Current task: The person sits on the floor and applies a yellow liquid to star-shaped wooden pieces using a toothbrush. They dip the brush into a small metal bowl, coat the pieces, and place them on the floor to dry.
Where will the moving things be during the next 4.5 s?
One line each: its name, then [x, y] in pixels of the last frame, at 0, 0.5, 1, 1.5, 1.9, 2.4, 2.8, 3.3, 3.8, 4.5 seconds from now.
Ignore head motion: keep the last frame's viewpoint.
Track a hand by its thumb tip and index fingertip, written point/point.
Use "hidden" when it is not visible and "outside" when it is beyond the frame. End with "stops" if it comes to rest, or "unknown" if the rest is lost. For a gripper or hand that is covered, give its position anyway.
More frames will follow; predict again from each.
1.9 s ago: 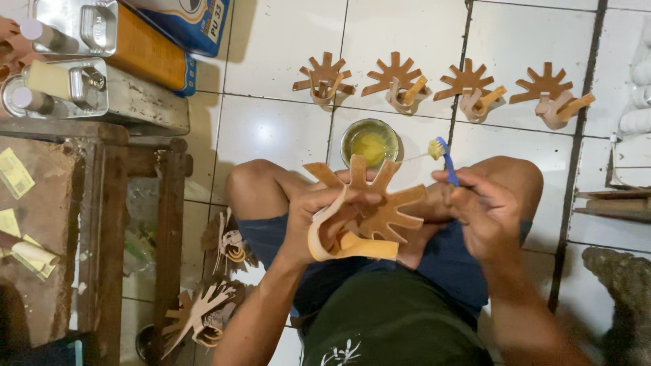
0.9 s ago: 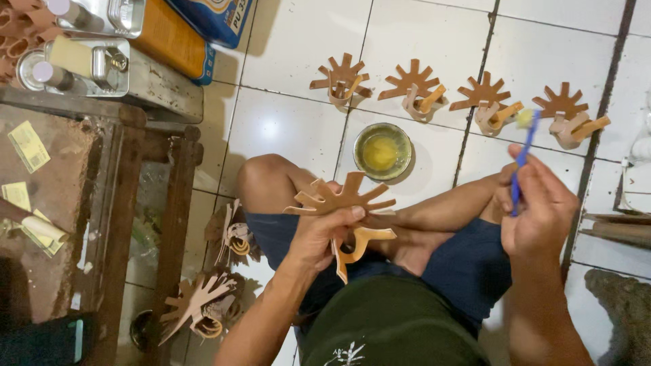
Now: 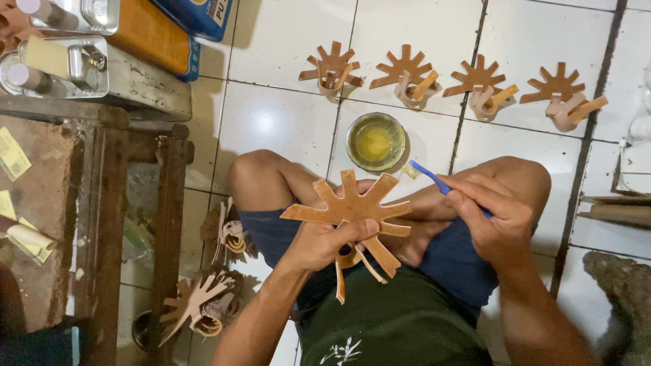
blue toothbrush: [439, 183] [381, 148] [482, 135] [432, 169] [432, 181] [428, 182] [452, 149] [438, 168] [431, 159] [398, 179]
tan star-shaped piece with strap: [351, 216] [325, 207] [321, 190] [353, 193] [360, 198] [352, 187] [348, 182] [341, 173] [337, 171] [311, 177]
left hand: [374, 226]/[381, 188] [339, 207]/[340, 178] [337, 191]/[336, 168] [371, 193]/[372, 167] [374, 199]/[378, 172] [361, 182]/[362, 150] [361, 182]/[362, 150] [354, 167]/[375, 174] [348, 167]/[367, 173] [348, 187]/[341, 178]
right hand: [446, 193]/[438, 178] [391, 156]/[389, 150] [486, 153]/[481, 143] [442, 183]/[437, 165] [452, 187]/[445, 171] [445, 193]/[439, 178] [462, 171]/[456, 155] [451, 185]/[449, 168] [443, 174]/[439, 156] [409, 187]/[402, 172]

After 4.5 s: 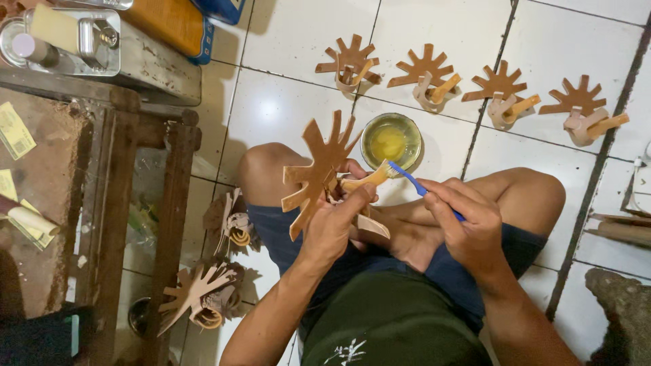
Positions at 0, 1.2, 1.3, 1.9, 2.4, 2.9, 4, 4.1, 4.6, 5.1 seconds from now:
blue toothbrush: [418, 186] [455, 168] [457, 165] [454, 158] [455, 158] [451, 156] [497, 168] [464, 174] [446, 184] [456, 173]
tan star-shaped piece with strap: [331, 178] [275, 49] stops
tan star-shaped piece with strap: [237, 226] [237, 226] [237, 226] [237, 226] [233, 228] [223, 223] [368, 241] [372, 246] [370, 255] [376, 262]
left hand: [366, 191]/[359, 180] [263, 61]/[272, 67] [269, 62]/[277, 69] [225, 149]/[222, 139] [228, 231]/[231, 219] [215, 221]/[215, 208] [366, 190]/[374, 175] [375, 195]/[385, 179] [379, 196]/[393, 177] [384, 203]/[401, 181]
right hand: [429, 195]/[424, 179] [463, 182]/[464, 173] [465, 179]/[465, 171] [462, 170]/[460, 165] [462, 172]/[460, 166] [457, 170]/[453, 164] [508, 187]/[504, 173] [476, 195]/[471, 177] [452, 200]/[448, 182] [466, 196]/[459, 180]

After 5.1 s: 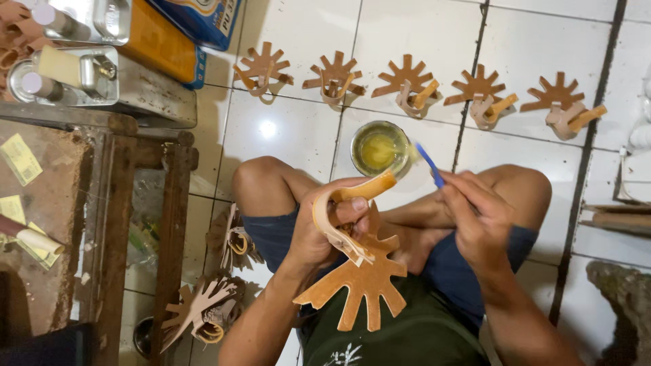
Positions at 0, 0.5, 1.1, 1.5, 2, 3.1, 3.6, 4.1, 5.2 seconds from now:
blue toothbrush: [433, 170] [469, 200] [499, 171] [422, 190] [426, 201] [438, 203] [444, 169] [393, 155] [416, 163]
tan star-shaped piece with strap: [356, 256] [356, 242] [363, 213] [381, 237] [377, 240] [367, 227] [363, 227] [315, 231] [356, 240]
left hand: [364, 201]/[380, 181] [356, 190]/[367, 171] [371, 215]/[376, 198] [371, 226]/[388, 209] [368, 230]/[388, 214] [370, 242]/[382, 207] [361, 235]/[373, 204] [322, 224]/[324, 199] [361, 246]/[373, 219]
right hand: [444, 192]/[436, 176] [469, 215]/[461, 197] [506, 178]/[496, 165] [438, 197]/[430, 181] [447, 204]/[438, 187] [450, 206]/[444, 190] [453, 180]/[448, 163] [402, 162]/[402, 159] [441, 175]/[434, 159]

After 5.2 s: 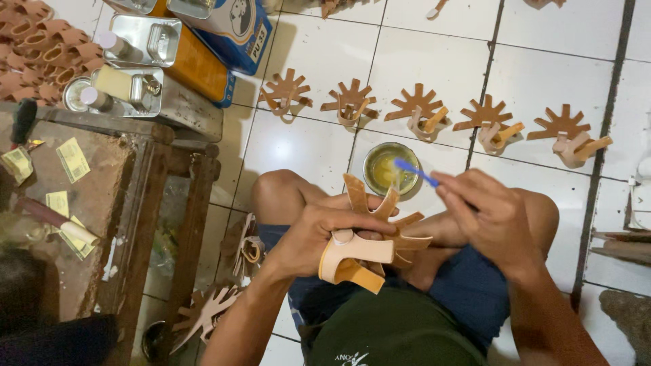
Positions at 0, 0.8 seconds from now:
blue toothbrush: [425, 178] [442, 183]
tan star-shaped piece with strap: [368, 242] [369, 226]
left hand: [372, 250]/[384, 225] [370, 227]/[378, 209]
right hand: [449, 190]/[442, 175] [461, 199]/[456, 181]

